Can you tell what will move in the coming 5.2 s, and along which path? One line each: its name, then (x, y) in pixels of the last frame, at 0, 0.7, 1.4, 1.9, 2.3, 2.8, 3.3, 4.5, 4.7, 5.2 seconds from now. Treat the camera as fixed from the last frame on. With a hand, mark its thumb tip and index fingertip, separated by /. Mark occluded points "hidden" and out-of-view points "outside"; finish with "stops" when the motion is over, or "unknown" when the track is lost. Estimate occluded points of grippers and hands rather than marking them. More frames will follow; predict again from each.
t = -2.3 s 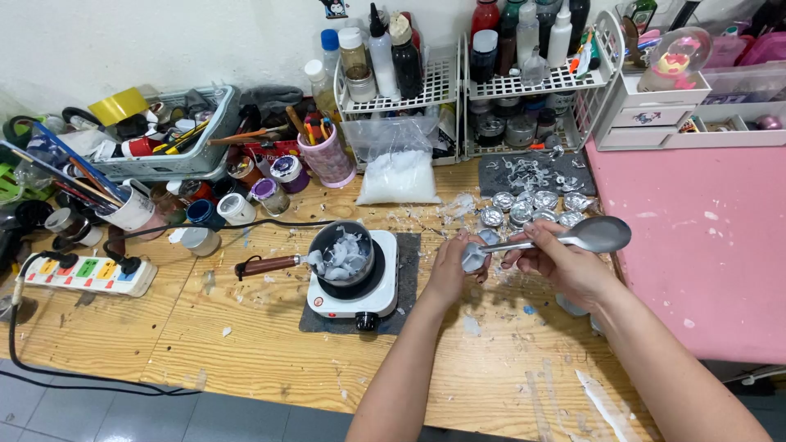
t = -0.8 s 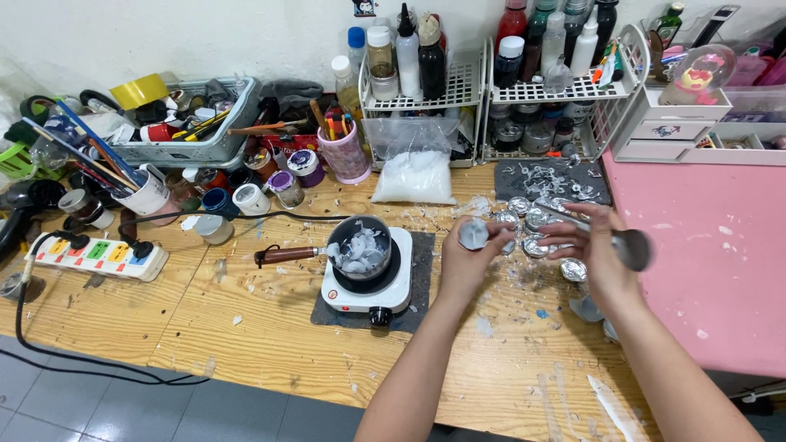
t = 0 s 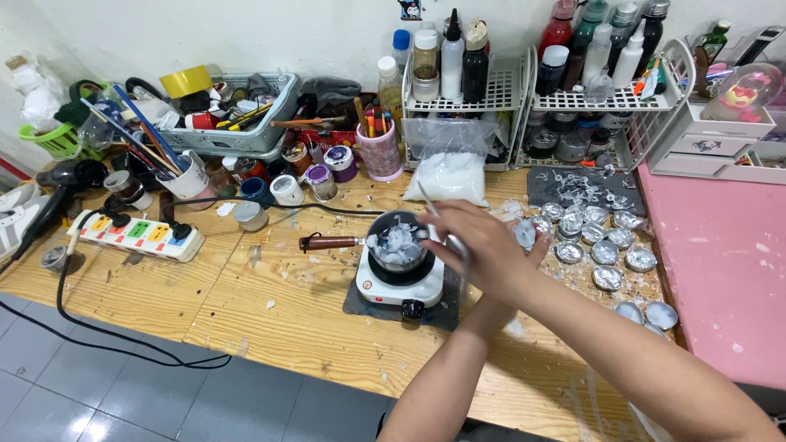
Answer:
metal spoon: (451, 239) (598, 262) (598, 266) (600, 267) (609, 264) (615, 263) (612, 264) (580, 289) (554, 297) (570, 301)
round white wax disc: (526, 233) (555, 242) (552, 247) (549, 248) (550, 250) (558, 251) (558, 265) (534, 231) (535, 232) (553, 247)
torn aluminium foil cup: (526, 235) (555, 243) (552, 249) (549, 250) (550, 251) (558, 252) (557, 267) (533, 232) (534, 233) (552, 247)
left hand: (546, 238)/(530, 227) (538, 229)/(562, 225) (547, 239)/(543, 231) (543, 235)/(547, 235) (539, 234)/(545, 240) (547, 240)/(540, 244) (551, 256)/(544, 260) (517, 227)/(521, 238) (521, 227)/(520, 241) (542, 249)/(538, 257)
right hand: (423, 243)/(432, 228) (561, 254)/(581, 258) (559, 255)/(578, 261) (559, 257)/(578, 263) (567, 254)/(586, 259) (574, 254)/(592, 259) (564, 265)/(585, 266) (559, 261)/(572, 262) (556, 303)/(554, 294) (563, 257)/(580, 221)

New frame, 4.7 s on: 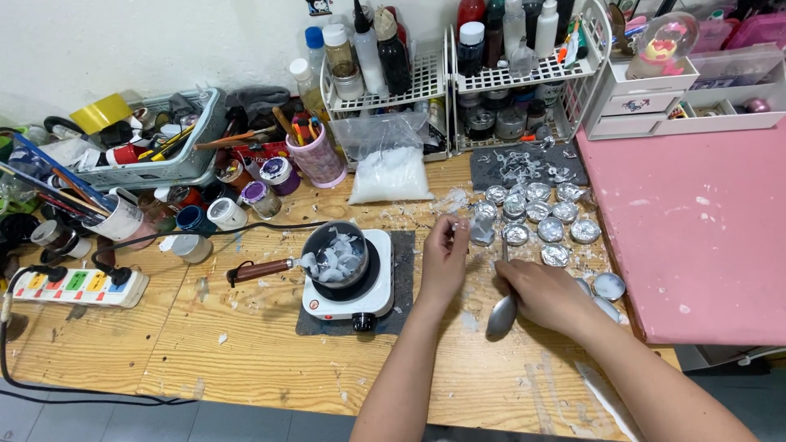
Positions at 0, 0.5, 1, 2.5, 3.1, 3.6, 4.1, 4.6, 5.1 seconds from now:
round white wax disc: (483, 226) (500, 241) (505, 244) (509, 248) (509, 243) (513, 248) (527, 231) (509, 239) (511, 238)
torn aluminium foil cup: (481, 227) (499, 241) (503, 244) (506, 248) (506, 243) (510, 248) (523, 235) (506, 240) (507, 240)
left hand: (467, 224)/(469, 237) (491, 243)/(489, 251) (484, 234)/(488, 242) (484, 232)/(493, 242) (501, 243)/(494, 256) (488, 235)/(490, 250) (490, 237)/(481, 258) (497, 237)/(489, 254) (488, 238)/(487, 254)
right hand: (513, 294)/(511, 285) (509, 250)/(521, 211) (516, 246)/(510, 240) (518, 245)/(516, 240) (512, 251)/(508, 230) (523, 241)/(514, 235) (551, 222)/(538, 224) (521, 239)/(517, 226) (525, 231)/(515, 221)

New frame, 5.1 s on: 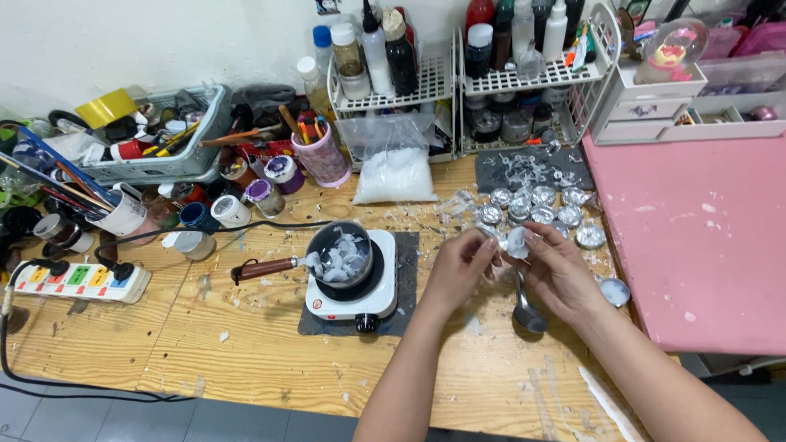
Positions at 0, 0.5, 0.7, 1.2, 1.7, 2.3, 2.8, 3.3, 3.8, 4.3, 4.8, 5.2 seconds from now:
round white wax disc: (517, 243) (539, 231) (538, 232) (525, 239) (518, 230) (519, 238) (518, 234) (518, 240) (534, 233) (518, 238) (511, 242) (513, 243)
torn aluminium foil cup: (513, 244) (535, 234) (535, 234) (522, 240) (517, 232) (517, 240) (515, 236) (516, 241) (533, 234) (516, 240) (510, 243) (512, 245)
left hand: (494, 243)/(493, 258) (477, 232)/(486, 252) (483, 238)/(483, 254) (508, 244)/(508, 242) (510, 248)/(510, 238) (507, 247)/(505, 250) (513, 253)/(499, 237) (505, 241)/(497, 236) (488, 233)/(490, 233) (508, 245)/(502, 233) (508, 256)/(498, 254) (511, 253)/(501, 253)
right hand: (531, 236)/(521, 226) (557, 226)/(551, 219) (556, 227)/(549, 220) (541, 236)/(541, 226) (525, 244)/(525, 220) (529, 240)/(521, 226) (529, 242)/(521, 226) (525, 246)/(519, 224) (536, 237)/(529, 220) (530, 237)/(517, 223) (519, 251)/(507, 234) (521, 247)/(511, 234)

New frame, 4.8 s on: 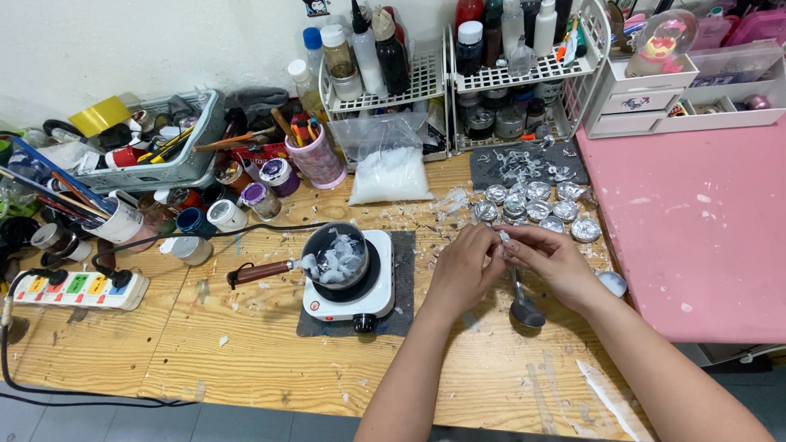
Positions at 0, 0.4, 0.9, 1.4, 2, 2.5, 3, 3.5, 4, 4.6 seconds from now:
right hand: (512, 246)/(499, 229) (514, 242)/(503, 229) (515, 243)/(504, 228) (515, 243)/(502, 230) (511, 252)/(499, 230) (513, 250)/(502, 229) (515, 253)/(507, 230) (518, 251)/(506, 231) (509, 255)/(518, 257) (513, 255)/(514, 252)

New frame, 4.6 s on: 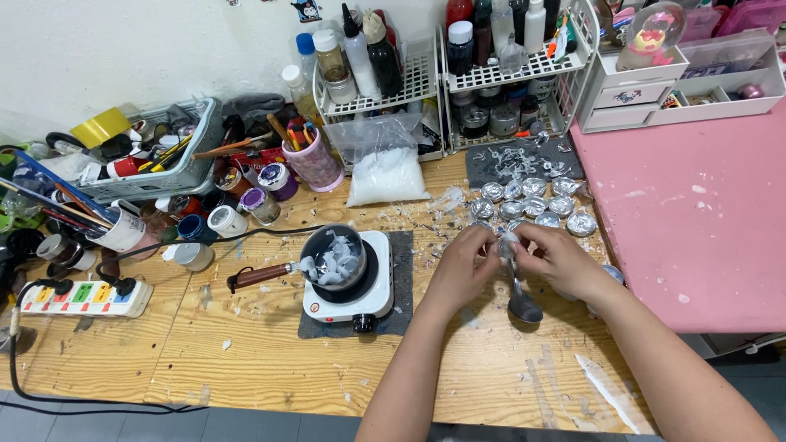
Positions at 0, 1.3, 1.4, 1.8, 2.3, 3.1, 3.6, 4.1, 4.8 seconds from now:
round white wax disc: (506, 243) (507, 240) (507, 240) (512, 233) (514, 240) (553, 215) (526, 218) (515, 224) (515, 236)
torn aluminium foil cup: (506, 244) (506, 240) (506, 240) (508, 234) (509, 239) (481, 232) (479, 232) hidden hidden
left hand: (498, 251)/(491, 250) (493, 238)/(491, 241) (493, 236)/(490, 241) (496, 233)/(494, 243) (499, 244)/(491, 245) (488, 235)/(486, 251) (476, 233)/(474, 224) (460, 230)/(453, 215) (502, 248)/(500, 231)
right hand: (511, 251)/(512, 248) (516, 240)/(507, 245) (515, 237)/(508, 244) (519, 233)/(512, 237) (510, 251)/(512, 242) (573, 210)/(559, 213) (539, 221)/(527, 216) (525, 227)/(522, 215) (524, 229)/(510, 221)

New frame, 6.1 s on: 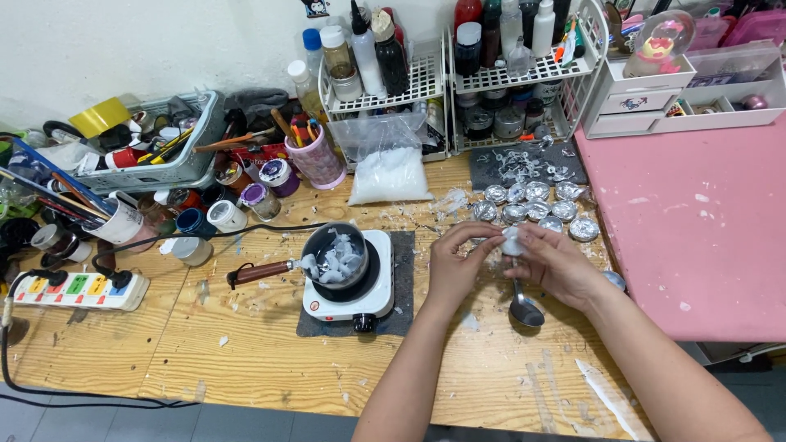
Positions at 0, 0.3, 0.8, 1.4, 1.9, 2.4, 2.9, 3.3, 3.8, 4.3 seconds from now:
round white wax disc: (512, 241) (505, 249) (499, 255) (495, 253) (365, 247) (347, 258) stops
foil cup filled with wax: (569, 290) (569, 290) (569, 290) (569, 290) (569, 290) (569, 290) (569, 290) (569, 290) (554, 277) (499, 229)
left hand: (498, 243)/(499, 238) (489, 241)/(489, 235) (477, 232)/(479, 222) (480, 242)/(476, 234) (470, 235)/(454, 208) (481, 239)/(472, 235) (488, 245)/(483, 231) (519, 265)/(516, 250) (527, 266)/(526, 254) (501, 237)/(499, 230)
right hand: (523, 234)/(507, 230) (514, 247)/(501, 245) (512, 255)/(497, 241) (515, 257)/(504, 238) (393, 241)/(385, 227) (428, 208)/(425, 198) (574, 201)/(575, 191) (567, 254)/(576, 241) (562, 299)/(567, 266) (507, 247)/(503, 218)

